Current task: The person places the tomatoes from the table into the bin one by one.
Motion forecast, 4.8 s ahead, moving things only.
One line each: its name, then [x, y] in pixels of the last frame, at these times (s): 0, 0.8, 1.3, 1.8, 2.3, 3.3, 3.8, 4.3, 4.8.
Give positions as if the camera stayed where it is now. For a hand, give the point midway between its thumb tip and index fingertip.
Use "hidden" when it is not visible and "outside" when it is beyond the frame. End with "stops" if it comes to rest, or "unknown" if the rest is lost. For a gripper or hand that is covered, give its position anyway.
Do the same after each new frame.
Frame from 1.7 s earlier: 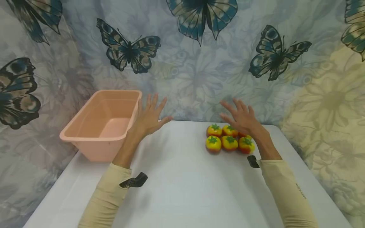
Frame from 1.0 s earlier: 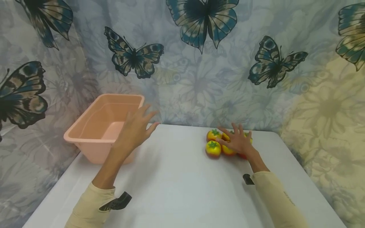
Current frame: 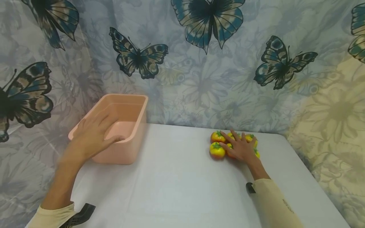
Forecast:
peach plastic bin: [112, 127] [117, 134] [142, 133] [163, 132] [175, 129] stops
left hand: [126, 129] [139, 154] [157, 157] [175, 154] [189, 149] [190, 147] [168, 128] [164, 127] [163, 129]
right hand: [227, 138] [227, 138] [227, 137] [227, 138] [226, 137] [226, 137] [239, 125] [255, 115] [253, 126]

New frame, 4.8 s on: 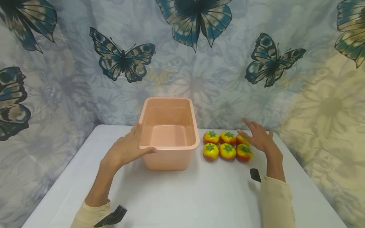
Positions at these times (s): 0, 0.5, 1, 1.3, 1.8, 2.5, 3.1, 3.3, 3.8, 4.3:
red and yellow tomato: [244, 153] [244, 153] [245, 154] [248, 154] [248, 150] [238, 125] [228, 116] [228, 115] [217, 116] [200, 121]
right hand: [246, 125] [254, 149] [253, 157] [255, 157] [254, 147] [239, 124] [230, 114] [231, 112] [222, 115] [203, 121]

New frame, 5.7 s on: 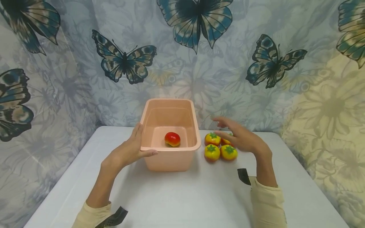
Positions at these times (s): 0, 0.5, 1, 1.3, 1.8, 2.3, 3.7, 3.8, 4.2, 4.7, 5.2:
red and yellow tomato: [229, 153] [229, 153] [229, 153] [228, 153] [231, 150] [229, 142] [193, 124] [183, 131] [165, 126] stops
right hand: [219, 127] [236, 147] [240, 157] [237, 157] [239, 152] [233, 142] [200, 123] [197, 124] [205, 122] [218, 126] [220, 142]

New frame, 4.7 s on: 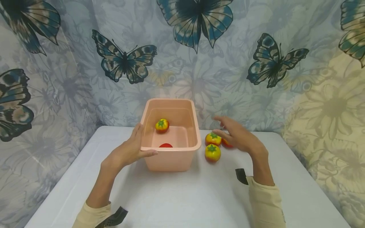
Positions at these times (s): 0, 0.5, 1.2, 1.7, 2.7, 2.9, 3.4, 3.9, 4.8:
red and yellow tomato: [213, 153] [213, 153] [212, 153] [216, 153] [219, 122] [215, 121] [189, 128] [179, 147] [179, 147]
right hand: [219, 126] [221, 142] [219, 155] [221, 156] [221, 123] [217, 123] [195, 124] [207, 121] [234, 120]

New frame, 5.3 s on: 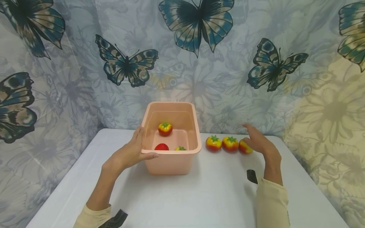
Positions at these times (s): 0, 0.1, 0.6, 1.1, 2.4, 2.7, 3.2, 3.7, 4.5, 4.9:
red and yellow tomato: [245, 146] [245, 146] [246, 145] [249, 142] [239, 122] [232, 120] [200, 124] hidden hidden hidden
right hand: [248, 132] [251, 134] [254, 144] [256, 141] [243, 118] [237, 116] [206, 123] [206, 126] [233, 125] [236, 127]

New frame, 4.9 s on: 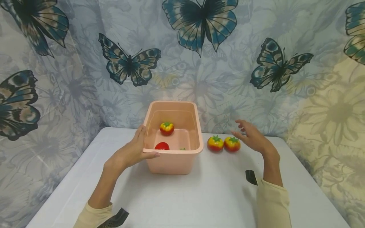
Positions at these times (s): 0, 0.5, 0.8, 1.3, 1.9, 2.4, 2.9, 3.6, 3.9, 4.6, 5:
red and yellow tomato: [232, 144] [232, 144] [231, 144] [233, 140] [231, 125] [204, 124] [183, 134] stops
right hand: [238, 127] [240, 136] [239, 142] [239, 141] [236, 126] [207, 125] [195, 130] [218, 122] [226, 125] [223, 141] [222, 143]

